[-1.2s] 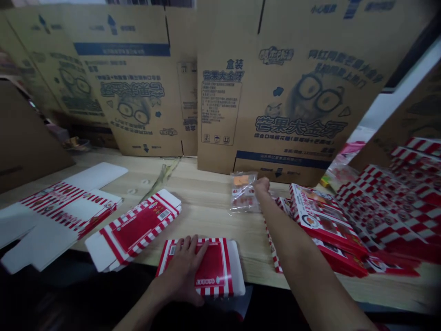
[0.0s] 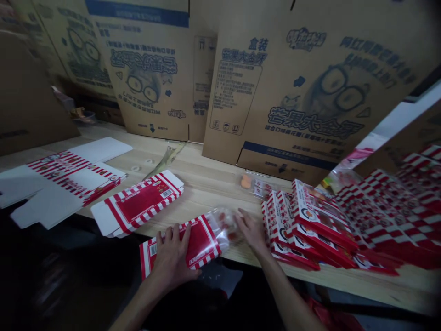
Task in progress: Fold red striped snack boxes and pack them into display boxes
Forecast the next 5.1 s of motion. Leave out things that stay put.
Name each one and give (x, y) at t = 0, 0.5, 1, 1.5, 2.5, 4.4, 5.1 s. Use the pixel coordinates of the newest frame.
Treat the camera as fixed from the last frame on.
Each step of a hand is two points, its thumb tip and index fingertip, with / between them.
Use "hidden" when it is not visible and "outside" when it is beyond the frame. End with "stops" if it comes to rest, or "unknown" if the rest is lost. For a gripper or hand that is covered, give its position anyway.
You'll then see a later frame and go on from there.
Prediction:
red striped snack box: (181, 248) (213, 288) (220, 310) (222, 320) (221, 322) hidden outside
left hand: (194, 270)/(188, 227) (204, 265)/(196, 236) (209, 277)/(201, 242) (213, 266)/(206, 266) (211, 263)/(210, 262) unknown
right hand: (236, 218)/(236, 211) (238, 250)/(246, 249) (240, 267)/(241, 245) (242, 266)/(245, 268) (233, 260)/(236, 264) (353, 272)/(348, 275) (247, 291)/(254, 274)

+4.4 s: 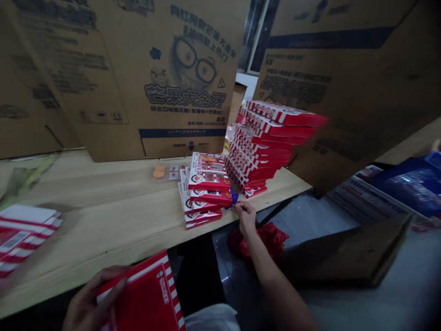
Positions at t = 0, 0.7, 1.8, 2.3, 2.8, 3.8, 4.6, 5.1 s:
red striped snack box: hidden outside (208, 168) stops
red striped snack box: (21, 237) (21, 237) hidden (39, 257) (138, 254) (147, 302) (147, 316) (146, 315)
right hand: (237, 204)/(238, 208) (139, 284)/(151, 261) (216, 184)/(216, 180) (77, 284)/(93, 237) (119, 275)/(119, 252) (138, 254)/(139, 241) (131, 263)/(131, 264) (123, 263)/(131, 262)

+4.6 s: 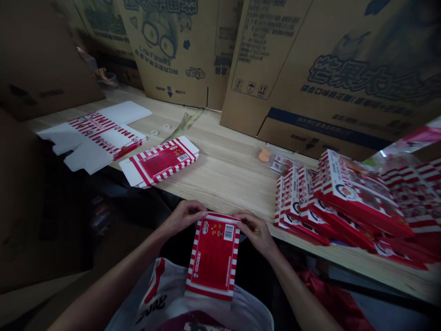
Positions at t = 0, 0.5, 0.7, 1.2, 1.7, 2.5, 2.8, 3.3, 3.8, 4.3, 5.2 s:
red striped snack box: (214, 255) (215, 255) (215, 255) (217, 243) (211, 247) (195, 256) (188, 259) (206, 217) (205, 199) (184, 195) (183, 200)
clear candy tray packet: (274, 160) (274, 160) (274, 160) (274, 160) (274, 160) (274, 160) (274, 160) (274, 160) (276, 158) (242, 165) (229, 186)
right hand: (238, 220)/(234, 220) (235, 216)/(237, 219) (235, 221)/(235, 222) (384, 252)/(372, 250) (377, 238)/(365, 239) (255, 247)/(258, 258) (221, 231)/(231, 235) (227, 163)/(225, 174) (263, 140)/(266, 138) (237, 150)/(236, 152) (248, 171)/(244, 173)

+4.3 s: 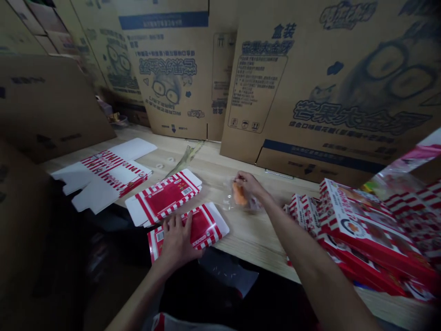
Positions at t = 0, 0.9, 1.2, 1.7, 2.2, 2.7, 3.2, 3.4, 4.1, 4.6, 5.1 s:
red striped snack box: (187, 233) (188, 239) (194, 237) (233, 306) (236, 314) (232, 320) (234, 319) (234, 318) (242, 295) (245, 300) (250, 313)
clear candy tray packet: (244, 195) (233, 219) hidden hidden hidden hidden hidden hidden hidden hidden hidden
left hand: (199, 248)/(190, 214) (204, 262)/(195, 221) (208, 252)/(193, 218) (223, 270)/(215, 236) (227, 258)/(219, 265) (222, 262)/(224, 267) (226, 262)/(225, 265) (227, 267)/(231, 258) (237, 261)/(230, 256) (242, 268)/(235, 258) (249, 272)/(240, 263)
right hand: (237, 181)/(236, 183) (251, 203)/(247, 204) (228, 231)/(235, 223) (258, 271)/(262, 251) (255, 267)/(260, 271) (253, 269)/(249, 272) (253, 266)/(253, 270) (259, 273)/(257, 275) (412, 288)/(401, 285) (391, 272)/(384, 274) (391, 297)/(384, 301)

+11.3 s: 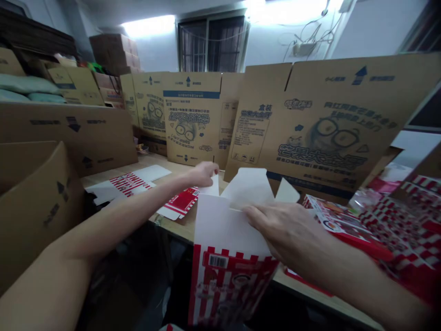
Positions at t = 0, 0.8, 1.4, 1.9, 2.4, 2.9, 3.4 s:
red and white striped display box: (234, 253) (255, 232) (248, 233) (244, 239) (249, 240) (244, 240) (245, 240)
left hand: (207, 184)/(215, 177) (211, 186)/(209, 181) (231, 214)/(226, 197) (236, 221)/(230, 200) (240, 221)/(234, 205) (233, 210)/(232, 202) (236, 210)/(231, 202)

